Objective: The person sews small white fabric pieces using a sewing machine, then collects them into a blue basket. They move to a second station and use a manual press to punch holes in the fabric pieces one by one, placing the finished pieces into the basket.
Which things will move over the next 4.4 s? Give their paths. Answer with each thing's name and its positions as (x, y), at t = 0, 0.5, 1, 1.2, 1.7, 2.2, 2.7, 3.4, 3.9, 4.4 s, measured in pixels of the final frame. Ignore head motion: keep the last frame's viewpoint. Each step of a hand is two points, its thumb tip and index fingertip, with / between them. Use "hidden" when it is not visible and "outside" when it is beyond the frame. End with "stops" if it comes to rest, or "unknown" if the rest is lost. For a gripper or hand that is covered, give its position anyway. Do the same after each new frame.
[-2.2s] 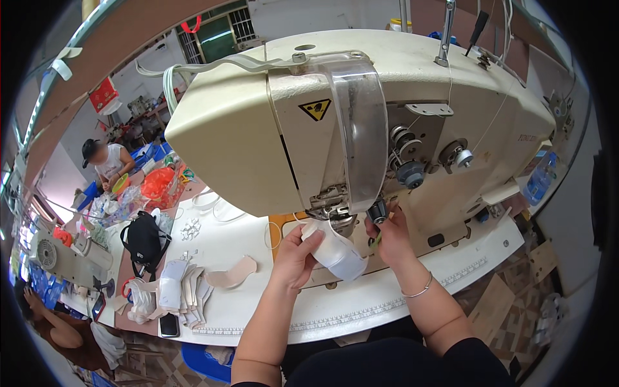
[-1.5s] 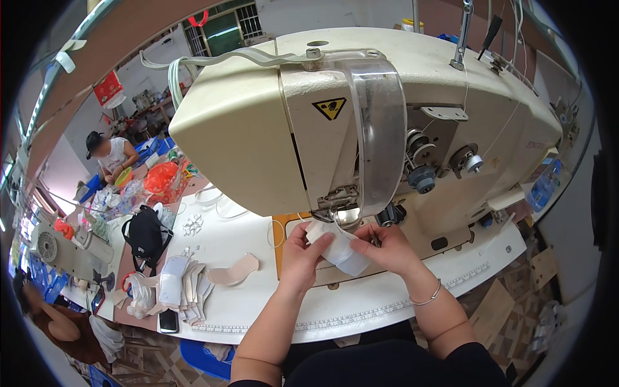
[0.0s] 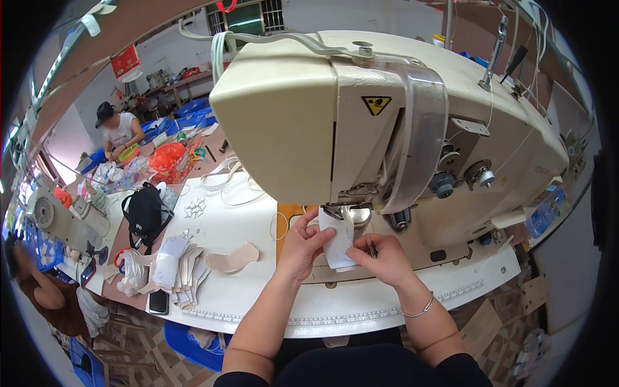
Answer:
white fabric piece with strap: (338, 238) (335, 232) (333, 226) (331, 224) (332, 224) (326, 222) (326, 217) (315, 217) (309, 217) (317, 241)
thread snips: (372, 250) (373, 240) (373, 238) (372, 236) (392, 235) (359, 252) (359, 254) (359, 256) (361, 261) hidden
left hand: (331, 230)/(319, 211) (336, 243)/(330, 235) (330, 231)/(327, 223) (333, 228)/(329, 219) (330, 223)/(327, 211) (337, 229)/(320, 215) (331, 216)/(329, 207) (324, 220)/(322, 212) (325, 222)/(321, 216) (323, 251)/(331, 256)
right hand: (349, 251)/(354, 251) (350, 246)/(354, 246) (349, 238)/(350, 242) (348, 238)/(349, 243) (379, 227)/(387, 213) (354, 239)/(351, 226) (355, 239)/(351, 225) (353, 243)/(352, 226) (355, 246)/(355, 229) (345, 242)/(345, 246)

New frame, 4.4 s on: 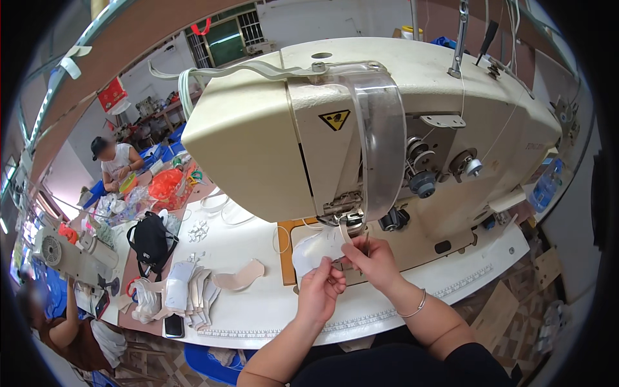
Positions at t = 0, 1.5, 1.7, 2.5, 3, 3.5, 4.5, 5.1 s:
white fabric piece with strap: (317, 251) (313, 227) (314, 225) (261, 290) (235, 319) (231, 323) (175, 279) hidden
thread snips: hidden (377, 271) hidden hidden hidden (399, 295) stops
left hand: (325, 260)/(333, 263) (321, 228)/(317, 217) (322, 228)/(316, 213) (233, 316)/(213, 306) (242, 331)/(216, 326) (237, 330)/(213, 326) (193, 287)/(163, 276) (203, 291)/(193, 286)
right hand: (345, 248)/(346, 251) (363, 272)/(364, 267) (365, 287)/(365, 274) (369, 314)/(374, 291) (363, 327)/(369, 306) (365, 311)/(362, 300) (255, 279)/(245, 277) (193, 274)/(201, 257)

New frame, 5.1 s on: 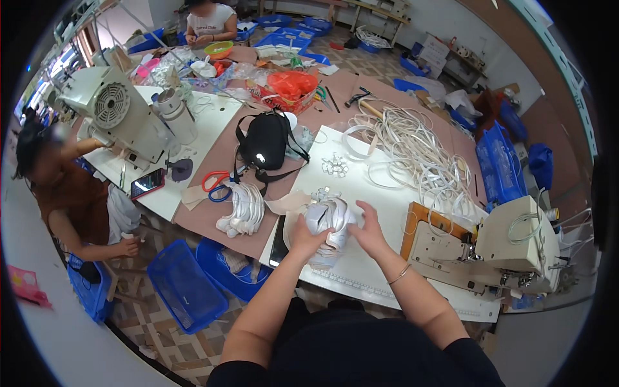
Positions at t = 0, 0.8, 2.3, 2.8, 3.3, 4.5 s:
large stack of white and beige fabric pieces: (329, 224) (375, 252) (217, 334) (214, 340) (185, 363) (170, 321)
small stack of beige fabric pieces: (243, 208) (243, 208) (243, 208) (252, 218) (257, 182) (194, 301)
curved beige fabric piece: (289, 227) (289, 227) (255, 222) (241, 187) hidden hidden
curved beige fabric piece: (287, 202) (287, 202) (267, 198) hidden hidden hidden
left hand: (329, 231)/(307, 216) (371, 283)/(354, 236) (214, 354)/(207, 332) (210, 357)/(202, 336) (180, 369)/(179, 363) (214, 320)/(212, 322)
right hand: (349, 222)/(354, 205) (374, 278)/(373, 253) (277, 234)/(278, 226) (241, 198)/(251, 190) (279, 189)/(279, 187) (167, 323)/(175, 313)

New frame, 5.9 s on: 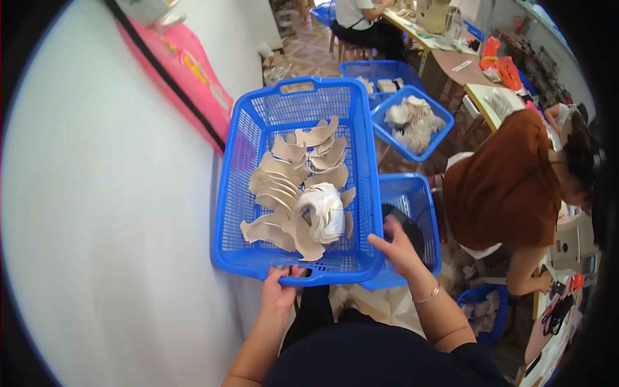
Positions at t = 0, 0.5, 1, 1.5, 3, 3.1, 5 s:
large stack of white and beige fabric pieces: (321, 211) (362, 81) (364, 60) (344, 66) outside outside outside
small stack of beige fabric pieces: (280, 189) (334, 65) (328, 27) (317, 55) outside outside outside
blue perforated basket: (298, 182) (365, 91) (343, 51) (322, 57) outside outside outside
left hand: (287, 274)/(282, 262) (113, 55)/(162, 6) (151, 27)/outside (223, 72)/(211, 60) (266, 49)/(265, 54) (266, 47)/(265, 51) outside
right hand: (370, 244)/(386, 220) (392, 120)/(390, 114) (392, 93)/(392, 85) (366, 78)/(364, 75) outside outside outside

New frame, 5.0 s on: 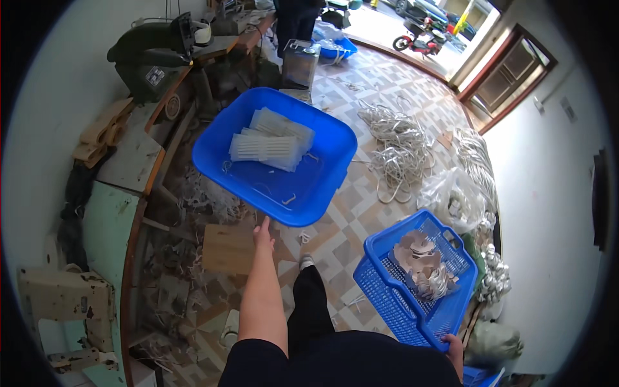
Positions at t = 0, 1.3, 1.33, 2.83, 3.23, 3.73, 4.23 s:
large stack of white and beige fabric pieces: (435, 282) (378, 130) (374, 129) (296, 36) (297, 38) (303, 35) (358, 39)
small stack of beige fabric pieces: (414, 251) (346, 125) (344, 124) (273, 45) (273, 40) (281, 33) (342, 32)
blue perforated basket: (418, 279) (366, 138) (364, 137) (296, 46) (289, 48) (294, 42) (346, 42)
blue plastic tub with white sheets: (275, 155) (245, 258) (244, 258) (256, 203) stops
left hand: (266, 217)/(264, 223) (264, 332)/(256, 340) (265, 332)/(257, 342) (306, 124)/(301, 129) (251, 125)/(246, 132) (190, 43)/(188, 64) (187, 53)/(190, 61)
right hand: (444, 336)/(441, 332) (431, 150)/(425, 152) (428, 147)/(422, 149) (354, 34)/(344, 35) (342, 50)/(337, 50) (345, 46)/(344, 48) (376, 57)/(376, 58)

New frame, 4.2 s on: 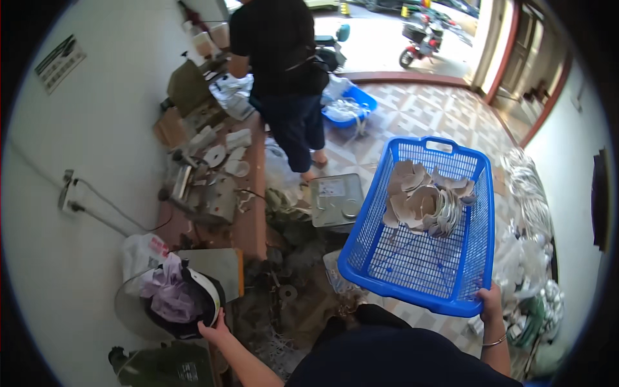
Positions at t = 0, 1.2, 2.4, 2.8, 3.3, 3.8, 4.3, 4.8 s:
large stack of white and beige fabric pieces: (440, 211) (508, 347) (534, 264) (477, 260) (358, 286) (313, 288) (304, 349) outside
small stack of beige fabric pieces: (407, 193) (516, 329) (524, 254) (456, 264) (324, 309) (256, 286) (271, 312) (279, 376)
blue perforated basket: (423, 224) (505, 338) (527, 273) (471, 275) (363, 304) (293, 296) (274, 325) (277, 377)
helmet stuffed with purple cloth: (182, 298) (507, 254) hidden hidden hidden hidden hidden hidden
left hand: (195, 318)/(203, 313) (496, 255)/(487, 258) (467, 300)/(459, 299) (460, 334)/(454, 333) (397, 344)/(393, 343) (336, 356)/(330, 353) (292, 386)/(277, 382) outside
right hand: (478, 295)/(475, 278) (483, 372)/(483, 373) (544, 312)/(543, 306) (515, 284)/(510, 279) (442, 275)/(429, 268) (367, 279)/(355, 263) (341, 339)/(336, 324) (341, 354)/(328, 351)

